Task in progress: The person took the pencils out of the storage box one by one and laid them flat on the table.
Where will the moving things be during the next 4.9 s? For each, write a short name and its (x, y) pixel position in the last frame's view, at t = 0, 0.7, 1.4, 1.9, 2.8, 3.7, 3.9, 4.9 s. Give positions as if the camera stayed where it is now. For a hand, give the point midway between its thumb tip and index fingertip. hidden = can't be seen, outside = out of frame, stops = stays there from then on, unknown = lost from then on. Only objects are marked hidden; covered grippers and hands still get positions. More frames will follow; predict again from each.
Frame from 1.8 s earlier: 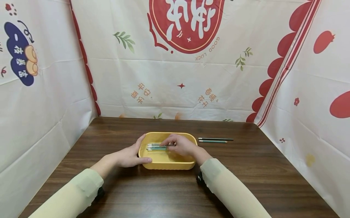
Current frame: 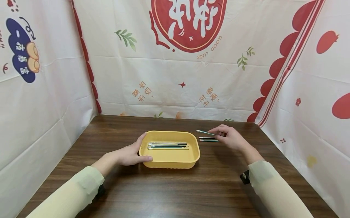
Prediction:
green pencil: (214, 134) (217, 141) (218, 144) stops
right hand: (217, 135) (220, 141) (220, 144) (220, 144) (221, 143) (218, 140) (215, 140) (198, 136)

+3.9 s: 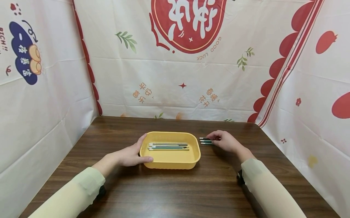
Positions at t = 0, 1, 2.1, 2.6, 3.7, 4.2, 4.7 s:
right hand: (215, 140) (199, 136) (181, 137) (177, 139) (171, 149) (172, 151) (172, 152)

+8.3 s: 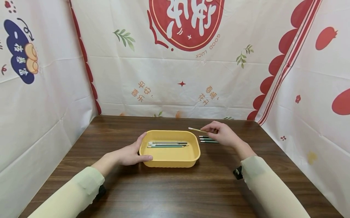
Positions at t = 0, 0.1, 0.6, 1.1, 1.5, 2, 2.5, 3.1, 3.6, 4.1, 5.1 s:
yellow pencil: (207, 132) (209, 133) (217, 139) (218, 143) (219, 145) stops
right hand: (210, 132) (213, 133) (220, 139) (221, 143) (222, 145) (221, 146) (221, 145) (221, 144) (212, 138) (198, 137) (182, 139)

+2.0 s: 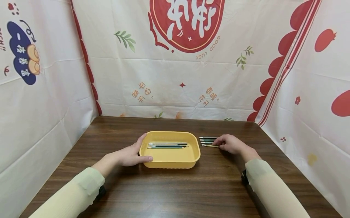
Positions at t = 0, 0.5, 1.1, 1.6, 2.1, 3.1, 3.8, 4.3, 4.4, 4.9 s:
right hand: (221, 147) (221, 146) (221, 145) (212, 139) (198, 138) (182, 139) (175, 141) (173, 145) (173, 146) (173, 148)

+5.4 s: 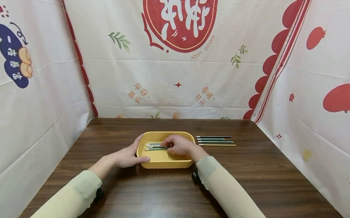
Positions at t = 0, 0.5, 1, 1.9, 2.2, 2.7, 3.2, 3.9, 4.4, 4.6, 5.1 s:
green pencil: (165, 149) (165, 150) (166, 152) (166, 147) (166, 146) (167, 140) (178, 135) (197, 138) (209, 137) (213, 138) (216, 142)
right hand: (170, 149) (170, 150) (171, 151) (168, 149) (168, 148) (169, 141) (180, 135) (200, 138) (212, 137) (216, 138) (221, 143)

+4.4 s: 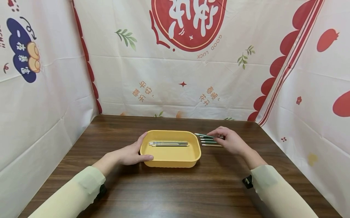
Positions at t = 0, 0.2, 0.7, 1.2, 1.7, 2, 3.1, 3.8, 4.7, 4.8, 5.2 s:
green pencil: (213, 137) (217, 138) (220, 144) (221, 148) stops
right hand: (217, 138) (221, 139) (225, 144) (224, 148) (224, 149) (224, 149) (223, 148) (213, 143) (192, 139) (191, 140) (182, 140)

